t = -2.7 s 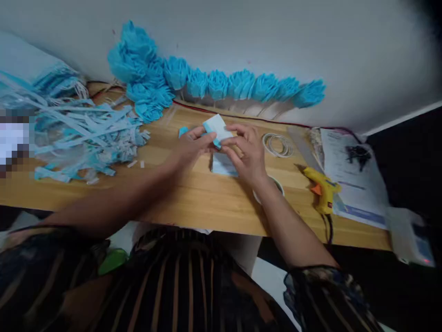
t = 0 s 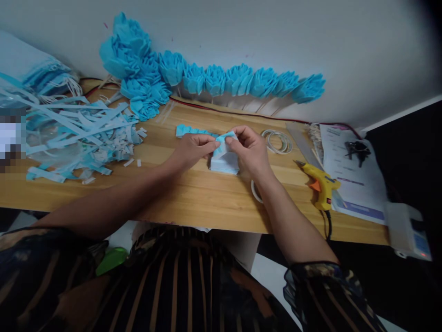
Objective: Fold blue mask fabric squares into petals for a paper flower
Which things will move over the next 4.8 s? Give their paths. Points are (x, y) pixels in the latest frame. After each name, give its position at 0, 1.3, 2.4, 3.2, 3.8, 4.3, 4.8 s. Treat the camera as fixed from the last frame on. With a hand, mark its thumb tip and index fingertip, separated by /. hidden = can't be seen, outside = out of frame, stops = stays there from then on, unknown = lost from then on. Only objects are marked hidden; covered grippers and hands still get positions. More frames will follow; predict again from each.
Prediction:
blue mask fabric square: (224, 141) (217, 146) (221, 144) (219, 131) (221, 132) (223, 137) (224, 138)
left hand: (224, 143)/(216, 152) (220, 135)/(216, 147) (217, 138)/(215, 145) (215, 135)/(214, 140) (217, 139)/(215, 147) (217, 143)/(215, 150) (219, 134)/(216, 144)
right hand: (223, 137)/(226, 138) (224, 144)/(216, 143) (221, 140)/(226, 147) (219, 142)/(223, 142) (224, 138)/(228, 141) (220, 140)/(223, 142) (223, 136)/(227, 143)

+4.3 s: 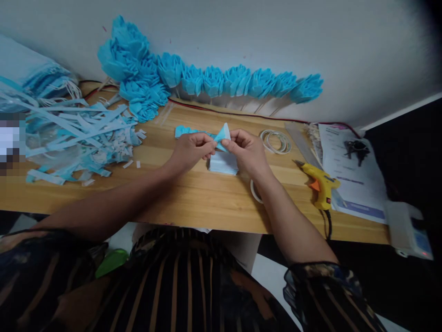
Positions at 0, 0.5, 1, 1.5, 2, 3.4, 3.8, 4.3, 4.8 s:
left hand: (216, 144)/(213, 151) (217, 135)/(215, 145) (218, 139)/(214, 149) (218, 142)/(214, 148) (215, 135)/(211, 145) (216, 134)/(209, 142) (218, 137)/(210, 145) (217, 139)/(211, 147) (218, 141)/(213, 149)
right hand: (219, 141)/(222, 142) (221, 137)/(226, 144) (219, 140)/(219, 142) (217, 141)/(223, 146) (227, 136)/(226, 123) (217, 150)/(217, 127) (217, 146)/(218, 147) (219, 142)/(223, 142) (218, 143)/(218, 133)

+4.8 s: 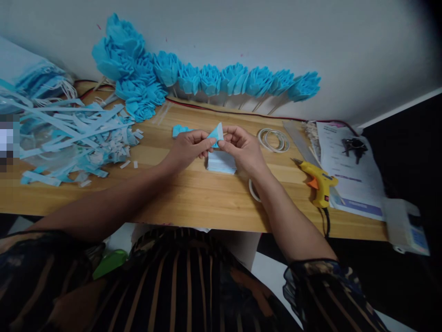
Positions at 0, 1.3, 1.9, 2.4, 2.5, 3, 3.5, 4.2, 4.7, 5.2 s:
left hand: (215, 140)/(211, 148) (218, 144)/(210, 151) (218, 143)/(211, 151) (216, 145)/(211, 150) (217, 146)/(211, 150) (217, 144)/(210, 149) (216, 148)/(211, 151) (211, 146)/(210, 147) (213, 145)/(211, 150) (209, 133)/(211, 143)
right hand: (216, 142)/(216, 132) (222, 141)/(212, 143) (221, 142)/(211, 145) (222, 134)/(222, 145) (218, 137)/(222, 143) (214, 142)/(221, 147) (217, 139)/(223, 144) stops

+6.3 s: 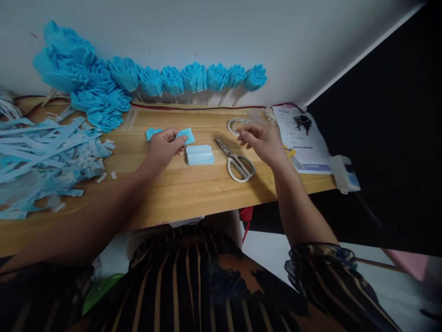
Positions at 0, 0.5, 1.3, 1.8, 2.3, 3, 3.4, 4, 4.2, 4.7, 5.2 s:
blue mask fabric square: (186, 136) (186, 137) (186, 137) (196, 145) (196, 147) (197, 148) (196, 147) (194, 144) (193, 145) (197, 150) (199, 140)
small white tape piece: hidden hidden (227, 145) (213, 139) (200, 142) (202, 143) (199, 143) (198, 147) (197, 148) (199, 154) (200, 146)
left hand: (186, 138)/(184, 143) (187, 137)/(184, 143) (186, 138)/(184, 144) (195, 147)/(190, 153) (195, 150)/(191, 153) (197, 149)/(191, 153) (196, 149)/(191, 153) (195, 146)/(192, 148) (195, 148)/(192, 149) (198, 153)/(195, 155) (197, 148)/(192, 149)
right hand: (238, 131)/(235, 132) (225, 147)/(224, 148) (229, 144)/(228, 146) (214, 138)/(209, 141) (202, 143)/(198, 144) (204, 145)/(198, 144) (203, 145)/(196, 146) (204, 149)/(192, 149) (209, 143)/(195, 142) (198, 152)/(192, 139) (200, 147)/(192, 136)

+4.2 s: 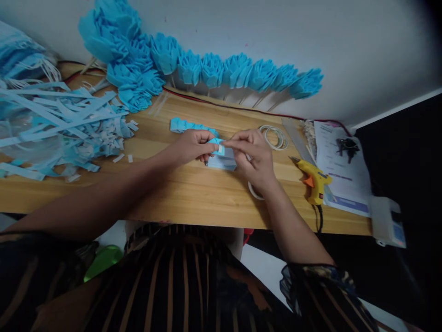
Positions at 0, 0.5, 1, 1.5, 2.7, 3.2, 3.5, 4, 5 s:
blue mask fabric square: (217, 146) (221, 152) (225, 141) (226, 144) (223, 141) (223, 141) (223, 141) (222, 140) (226, 145)
left hand: (218, 149)/(214, 149) (221, 155)/(217, 157) (220, 149)/(216, 150) (219, 145)/(214, 152) (218, 147)/(209, 152) (219, 147)/(210, 153) (218, 146)/(209, 152) (219, 146)/(208, 152) (223, 151)/(213, 161)
right hand: (236, 148)/(221, 143) (221, 155)/(218, 139) (225, 150)/(218, 136) (226, 149)/(222, 132) (255, 145)/(250, 141) (246, 145)/(246, 145) (245, 145)/(244, 147) (248, 141)/(247, 144) (239, 144)/(233, 147)

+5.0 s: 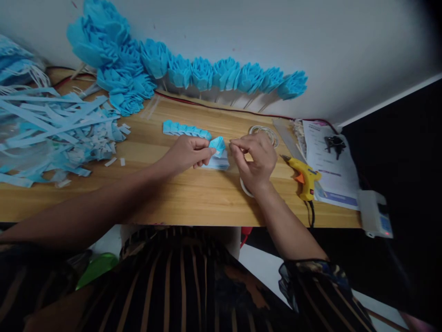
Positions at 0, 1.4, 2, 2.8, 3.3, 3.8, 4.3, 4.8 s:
blue mask fabric square: (218, 146) (214, 149) (217, 147) (214, 146) (216, 148) (216, 148) (211, 152) (208, 157)
small white tape piece: hidden (215, 156) (216, 155) (213, 153) (213, 152) (213, 151) (211, 158) (208, 162)
small white tape piece: (229, 145) (219, 149) (220, 147) (218, 149) (224, 144) (224, 143) (217, 149) hidden
left hand: (215, 152)/(205, 162) (215, 151)/(200, 161) (212, 149)/(201, 160) (212, 148)/(200, 160) (211, 151)/(201, 161) (216, 144)/(205, 159) (214, 141)/(207, 157) (209, 147)/(207, 156)
right hand: (230, 144)/(224, 147) (221, 153)/(216, 151) (235, 142)/(226, 130) (220, 152)/(218, 149) (227, 143)/(226, 147) (226, 144)/(226, 148) (222, 154)/(217, 155) (217, 158)/(213, 160)

